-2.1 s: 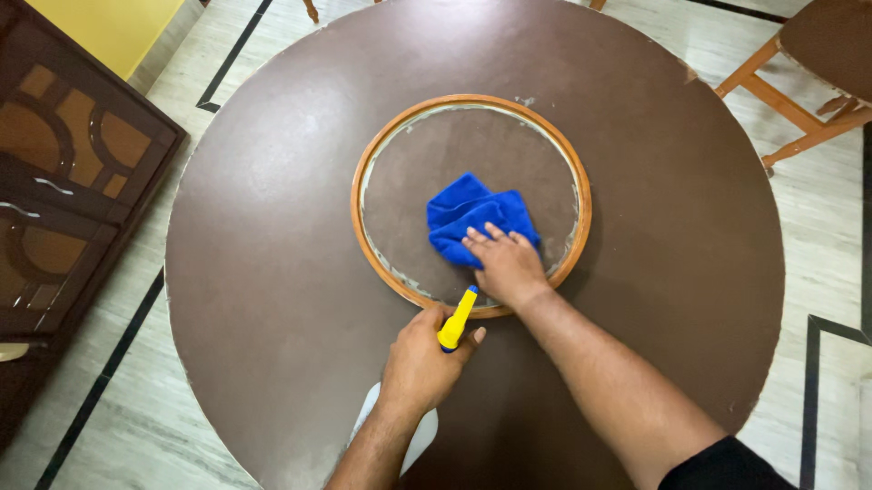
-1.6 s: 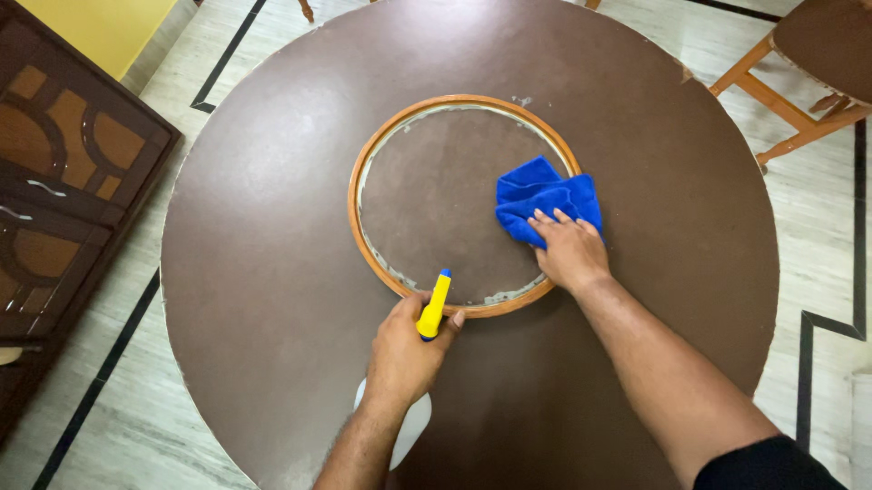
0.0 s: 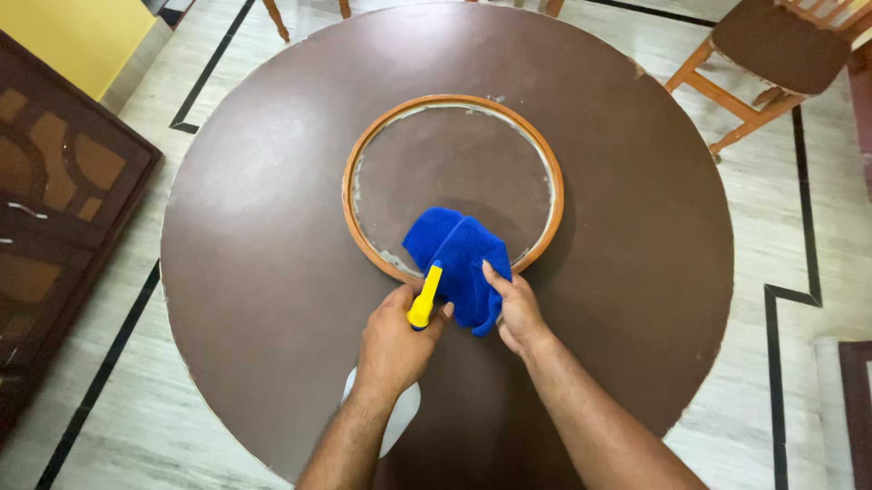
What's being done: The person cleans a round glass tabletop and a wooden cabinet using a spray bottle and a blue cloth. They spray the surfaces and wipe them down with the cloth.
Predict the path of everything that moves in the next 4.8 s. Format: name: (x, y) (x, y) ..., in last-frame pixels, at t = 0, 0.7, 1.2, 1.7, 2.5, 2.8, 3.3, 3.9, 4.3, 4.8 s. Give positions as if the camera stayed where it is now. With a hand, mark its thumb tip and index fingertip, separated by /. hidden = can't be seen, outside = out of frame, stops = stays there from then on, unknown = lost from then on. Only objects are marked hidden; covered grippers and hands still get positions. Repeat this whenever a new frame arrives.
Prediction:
blue cloth: (459, 261) (480, 294) (501, 305) (552, 335) (766, 387) (865, 396) outside outside outside outside
white spray bottle with yellow nozzle: (395, 370) (388, 393) (395, 420) (432, 455) outside outside outside outside outside outside
left hand: (449, 309)/(427, 290) (451, 332)/(430, 305) (458, 351)/(445, 327) (504, 382)/(486, 354) (706, 460)/(674, 409) (786, 482)/(770, 404) outside outside outside outside
right hand: (487, 265)/(471, 263) (494, 301)/(497, 275) (519, 316)/(526, 289) (578, 353)/(584, 317) (817, 419)/(801, 358) outside outside outside outside outside

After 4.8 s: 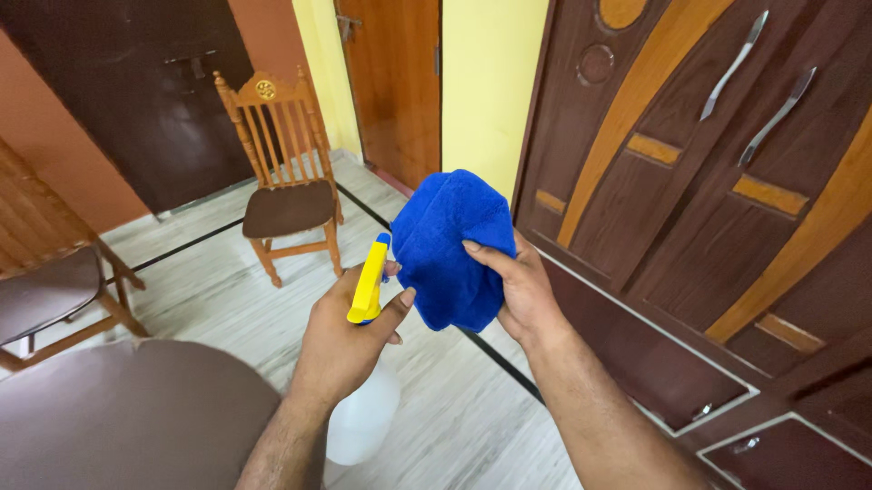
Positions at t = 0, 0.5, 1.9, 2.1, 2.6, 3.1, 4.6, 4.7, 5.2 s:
blue cloth: (454, 248) (534, 190) (544, 60) (569, 32) outside outside outside outside outside
white spray bottle with yellow nozzle: (365, 365) (457, 294) (449, 113) (475, 86) (516, 50) (510, 7) outside outside outside
left hand: (412, 298)/(396, 273) (505, 233)/(486, 217) (494, 77)/(495, 67) (518, 48)/(518, 39) (554, 13)/(554, 6) outside outside outside outside
right hand: (469, 244)/(466, 220) (555, 185)/(547, 169) (566, 50)/(571, 38) (589, 20)/(595, 9) outside outside outside outside outside

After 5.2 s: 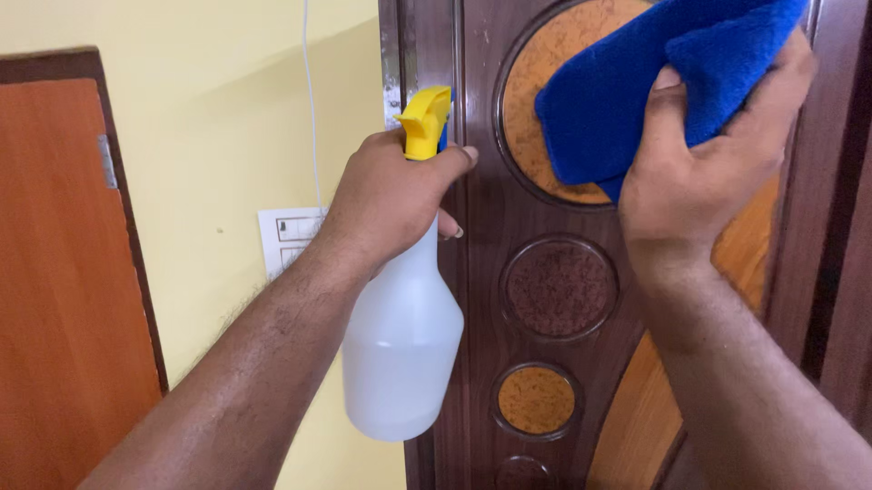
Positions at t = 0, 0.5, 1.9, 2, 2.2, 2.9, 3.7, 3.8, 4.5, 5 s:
blue cloth: (651, 82) outside (545, 33) (540, 30) (535, 26) (534, 63) (495, 133) (506, 129) (483, 126) (527, 132)
white spray bottle with yellow nozzle: (409, 272) (401, 265) (388, 300) (388, 300) (385, 299) (380, 349) (384, 346) (384, 347) (384, 353) (385, 357)
left hand: (468, 155)/(445, 161) (458, 147)/(443, 158) (451, 194)/(444, 193) (449, 195)/(442, 196) (447, 197)/(441, 201) (431, 251)/(428, 247) (443, 250)/(434, 246) (441, 252)/(432, 250) (440, 258)/(434, 256) (440, 261)/(433, 260)
right hand: (677, 103)/(724, 55) outside (500, 70)/(510, 12) unknown

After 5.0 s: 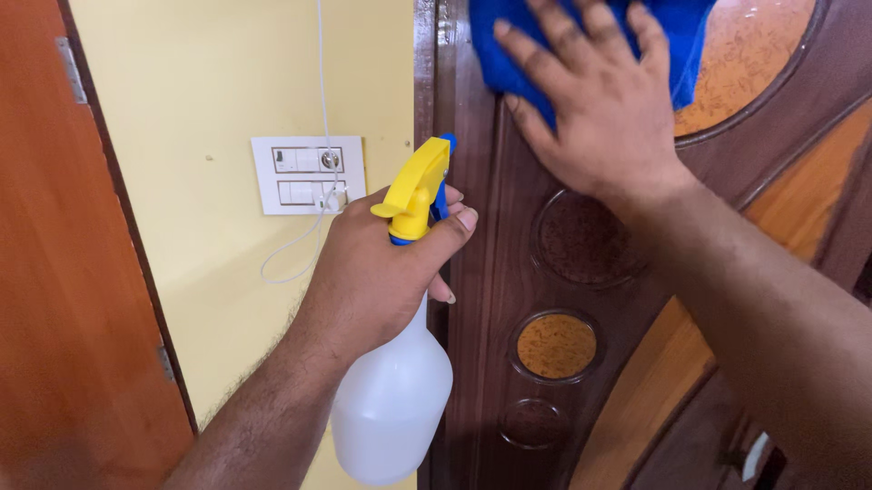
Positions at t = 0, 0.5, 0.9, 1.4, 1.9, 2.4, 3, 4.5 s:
blue cloth: (589, 34) (563, 54) (604, 60) (528, 85) (575, 130) (555, 69) (551, 170) (551, 191)
white spray bottle with yellow nozzle: (398, 333) (398, 313) (406, 318) (405, 349) (392, 359) (393, 364) (385, 384) (381, 405)
left hand: (468, 217)/(454, 211) (465, 189)/(438, 200) (478, 204)/(460, 205) (472, 237)/(457, 230) (461, 246)/(448, 233) (470, 251)/(455, 234) (458, 272)/(440, 278) (450, 297)/(441, 284)
right hand: (519, 104)/(510, 31) (490, 132)/(471, 67) (533, 139)/(518, 76) (469, 163)/(445, 105) (519, 203)/(495, 144) (475, 135)/(473, 59) (503, 232)/(486, 171) (502, 247)/(490, 189)

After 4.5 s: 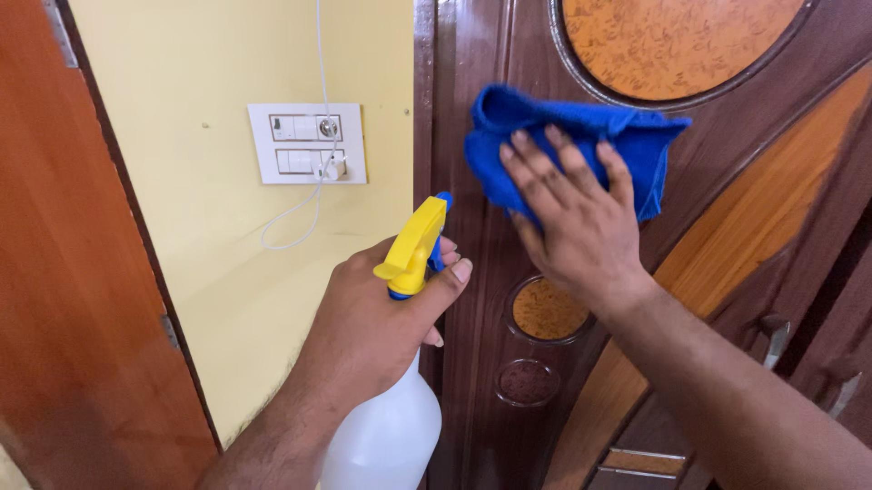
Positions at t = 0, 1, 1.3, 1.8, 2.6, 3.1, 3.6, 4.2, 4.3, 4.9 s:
blue cloth: (572, 154) (579, 246) (645, 202) (672, 143) (674, 213) (669, 163) (695, 231) (692, 192) (683, 215) (767, 152)
white spray bottle with yellow nozzle: (391, 378) (405, 380) (424, 381) (458, 391) (476, 390) (482, 393) (484, 401) (500, 438) (500, 438) (489, 457)
left hand: (465, 267)/(453, 253) (487, 273)/(465, 278) (510, 275)/(498, 275) (543, 293)/(524, 279) (567, 295)/(544, 278) (579, 298)/(554, 280) (580, 306)/(558, 289) (612, 344)/(594, 322) (612, 347)/(593, 321) (615, 370)/(604, 335)
right hand: (514, 214)/(506, 150) (536, 296)/(523, 244) (584, 253)/(588, 194) (589, 195)/(605, 133) (606, 261)/(610, 203) (587, 221)/(598, 156) (625, 278)/(631, 218) (611, 250)/(619, 186) (610, 269)/(613, 207) (670, 204)/(695, 140)

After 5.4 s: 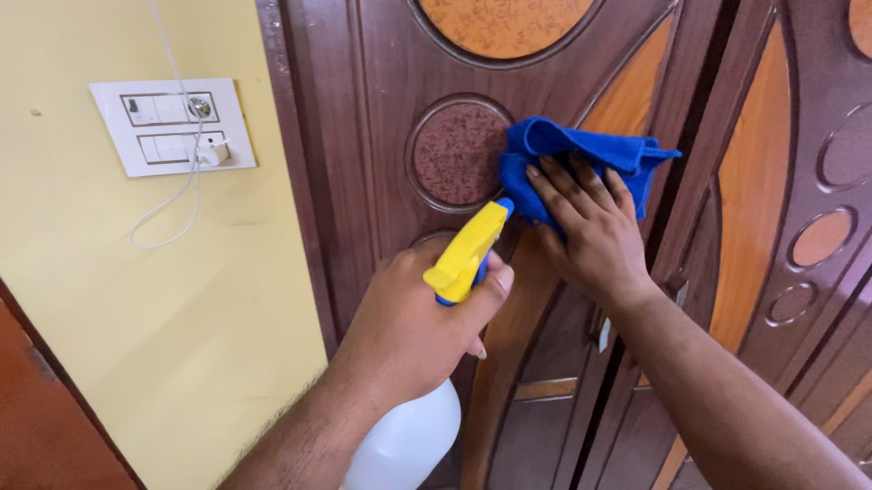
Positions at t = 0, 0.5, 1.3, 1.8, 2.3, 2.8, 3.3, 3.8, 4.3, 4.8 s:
blue cloth: (579, 174) (661, 83) (697, 102) (622, 173) (645, 113) (545, 192) (566, 152) (462, 182) (474, 174) (421, 167)
white spray bottle with yellow nozzle: (417, 378) (445, 354) (484, 341) (479, 338) (435, 353) (398, 358) (368, 367) (354, 368) (323, 381) (321, 386)
left hand: (507, 274)/(492, 274) (537, 245)/(523, 243) (576, 240)/(552, 223) (558, 248)/(537, 219) (510, 254)/(494, 233) (470, 258)/(454, 242) (438, 263)/(426, 252) (420, 268)/(408, 258) (381, 278)/(377, 265) (379, 281)/(372, 280)
right hand: (540, 222)/(533, 169) (592, 142)/(608, 83) (625, 165)/(638, 103) (569, 229)/(563, 174) (579, 169)/(589, 112) (501, 245)/(490, 192) (509, 199)/(513, 149) (420, 245)/(407, 193) (430, 238)/(421, 177) (378, 233)/(361, 169)

